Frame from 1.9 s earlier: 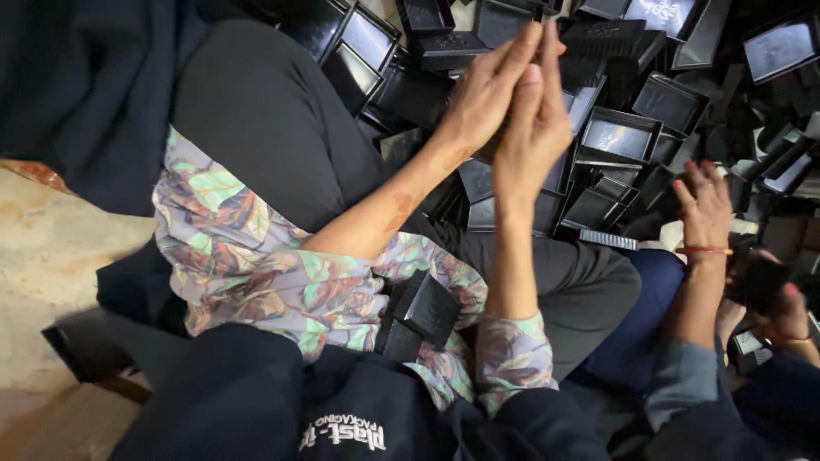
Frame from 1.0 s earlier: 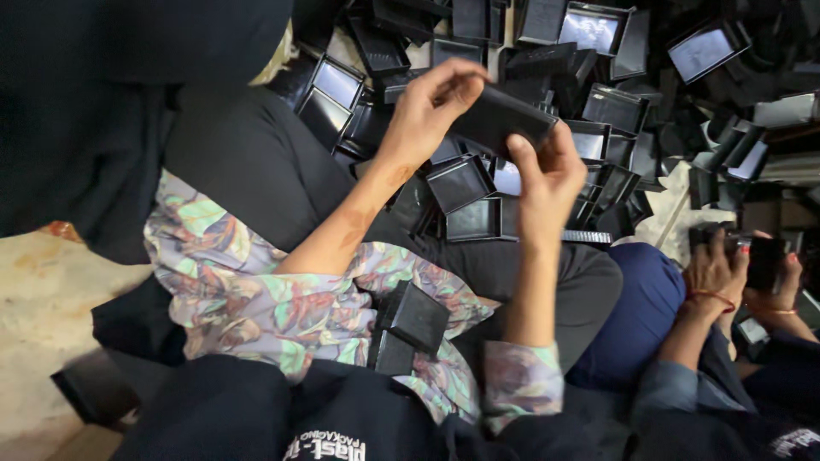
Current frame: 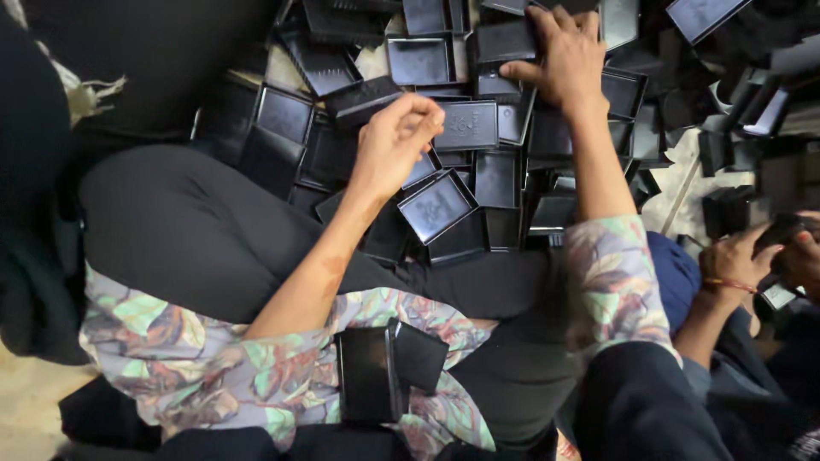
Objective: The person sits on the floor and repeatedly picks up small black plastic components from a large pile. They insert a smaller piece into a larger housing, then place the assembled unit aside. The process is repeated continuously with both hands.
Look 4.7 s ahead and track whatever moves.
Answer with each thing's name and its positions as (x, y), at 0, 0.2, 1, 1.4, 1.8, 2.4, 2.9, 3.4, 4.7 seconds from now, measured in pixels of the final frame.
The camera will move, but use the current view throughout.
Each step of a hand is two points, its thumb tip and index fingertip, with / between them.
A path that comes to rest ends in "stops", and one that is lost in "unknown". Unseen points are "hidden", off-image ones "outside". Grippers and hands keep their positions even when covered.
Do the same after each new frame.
black plastic housing: (506, 41) (488, 63) (436, 170) (442, 166) (440, 170) (411, 116) (390, 129) (387, 152) (365, 369)
black plastic insert tray: hidden hidden outside outside outside (433, 97) (407, 124) (396, 149) hidden
left hand: (435, 113)/(433, 115) (422, 101)/(419, 101) (407, 88)/(433, 88) (445, 121)/(457, 132) (448, 119)/(453, 130) (405, 70)/(417, 76) (342, 31)/(407, 57) (349, 47)/(407, 90) (358, 370)/(371, 335)
right hand: (503, 78)/(530, 21) (482, 99)/(523, 40) outside outside outside (438, 93)/(443, 50) (402, 164)/(422, 109) (369, 182)/(398, 115) (421, 365)/(416, 316)

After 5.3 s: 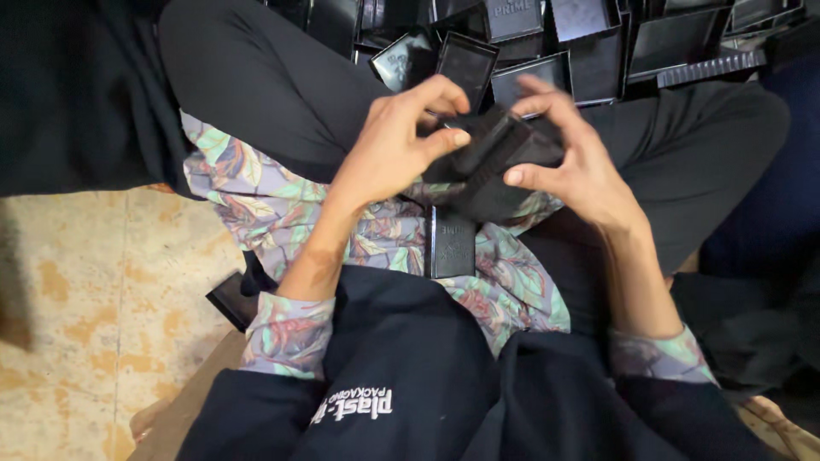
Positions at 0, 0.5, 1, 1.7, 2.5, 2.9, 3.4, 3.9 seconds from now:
black plastic case: (451, 243) (468, 240) (465, 87) (470, 122) hidden hidden hidden hidden
black plastic case: (519, 177) (605, 156) (377, 154) hidden hidden hidden hidden hidden
black plastic case: (493, 160) (586, 129) hidden hidden hidden hidden hidden hidden
black plastic housing: (464, 143) (560, 110) hidden hidden hidden hidden hidden hidden
left hand: (467, 139)/(462, 104) (477, 240)/(469, 185) (463, 60)/(443, 28) (478, 75)/(470, 41) (455, 96)/(469, 89) (494, 127)/(504, 130) (500, 132)/(507, 134) (507, 135)/(512, 140)
right hand: (509, 185)/(515, 120) (661, 127)/(607, 107) (525, 36)/outside (483, 89)/(489, 24) (439, 94)/(419, 60) (440, 27)/(433, 5) (344, 30)/(341, 6) (435, 9)/outside

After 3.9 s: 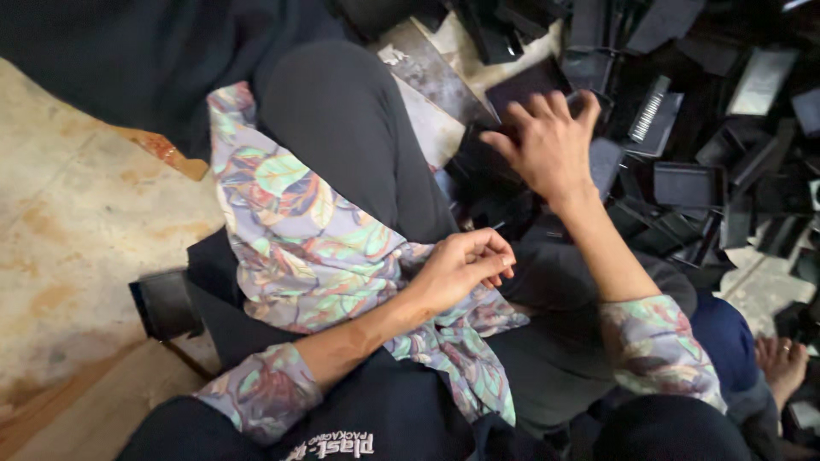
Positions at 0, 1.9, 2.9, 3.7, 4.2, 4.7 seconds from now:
ribbed black plastic housing: hidden (479, 256) (491, 255) (497, 259) (470, 235) (466, 214)
black plastic insert tray: hidden hidden hidden hidden (498, 230) (471, 211)
left hand: (509, 259)/(509, 262) (508, 239)/(513, 233) (515, 260)/(511, 252) (517, 258)/(519, 253) (465, 188)/(487, 188) (453, 185)/(477, 185)
right hand: (489, 133)/(514, 116) (647, 94)/(675, 72) unknown

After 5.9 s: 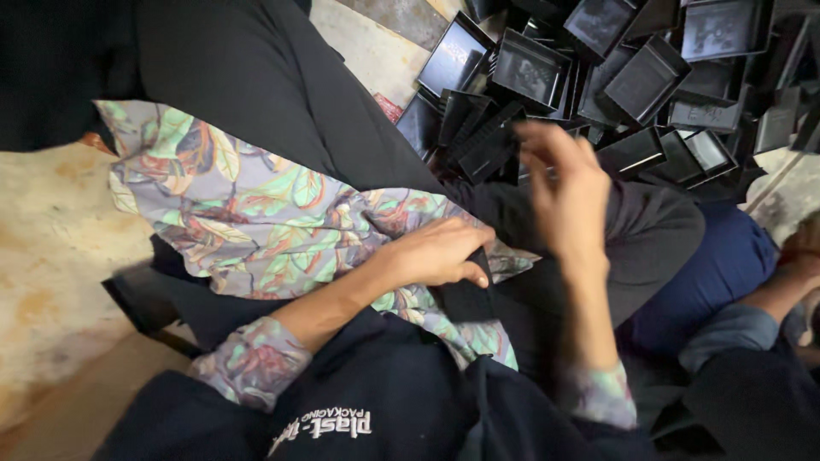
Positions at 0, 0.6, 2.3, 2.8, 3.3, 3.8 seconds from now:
ribbed black plastic housing: (466, 295) (468, 274) stops
ribbed black plastic housing: (487, 143) (482, 174) (457, 199) (455, 165) (442, 185) (443, 202)
left hand: (486, 289)/(487, 253) (488, 180)/(472, 106) (465, 153)/(485, 170) (445, 131)/(479, 162) (439, 126)/(470, 139) (444, 128)/(481, 135)
right hand: (532, 162)/(529, 138) (472, 183)/(479, 187) unknown

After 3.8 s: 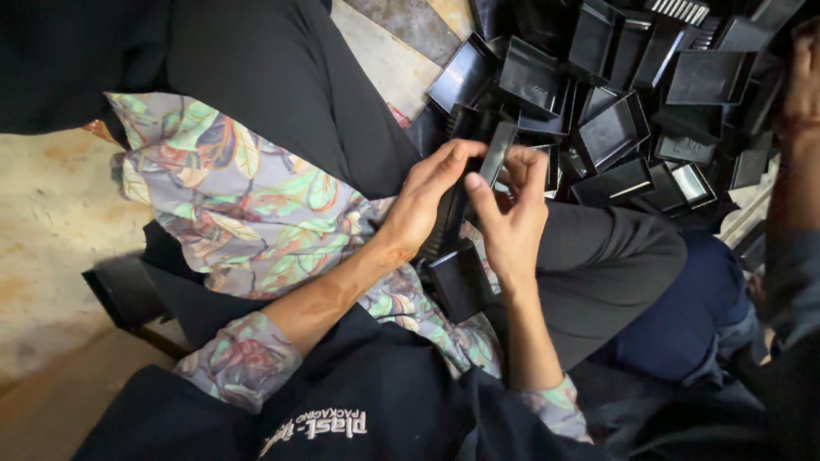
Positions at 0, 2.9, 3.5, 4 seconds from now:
ribbed black plastic housing: (448, 215) (435, 268) stops
ribbed black plastic housing: hidden (441, 122) (439, 118) (434, 106)
black plastic insert tray: hidden (562, 76) (472, 132) (441, 104)
left hand: (453, 144)/(486, 152) (442, 60)/(456, 55) (414, 65)/(452, 71) (408, 62)/(448, 69)
right hand: (480, 175)/(504, 151) (634, 25)/outside (464, 153)/(494, 97) (431, 132)/(459, 79)

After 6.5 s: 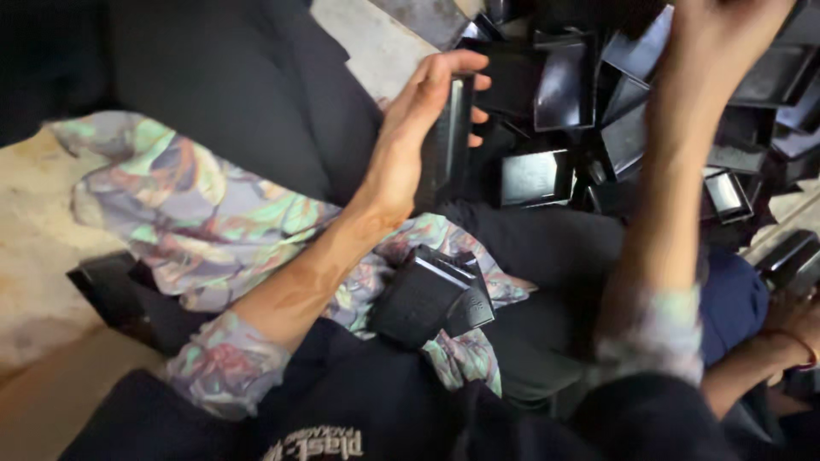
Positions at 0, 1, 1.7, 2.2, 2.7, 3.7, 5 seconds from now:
ribbed black plastic housing: (442, 266) (442, 266) (442, 266) (434, 287) (414, 192) hidden hidden
ribbed black plastic housing: (415, 303) (415, 303) (415, 303) (413, 317) (421, 234) hidden hidden
ribbed black plastic housing: (446, 141) (437, 144) (547, 261) (456, 328) (474, 306) outside hidden
left hand: (431, 71)/(478, 65) (392, 49)/(449, 57) (438, 259)/(464, 226) (419, 317)/(461, 260) (439, 211)/(429, 142) outside (407, 177)/(426, 152)
right hand: outside (419, 208)/(458, 142) (579, 279)/(575, 250) (445, 334)/(457, 259) (468, 336)/(497, 252) outside (549, 62)/(471, 34)

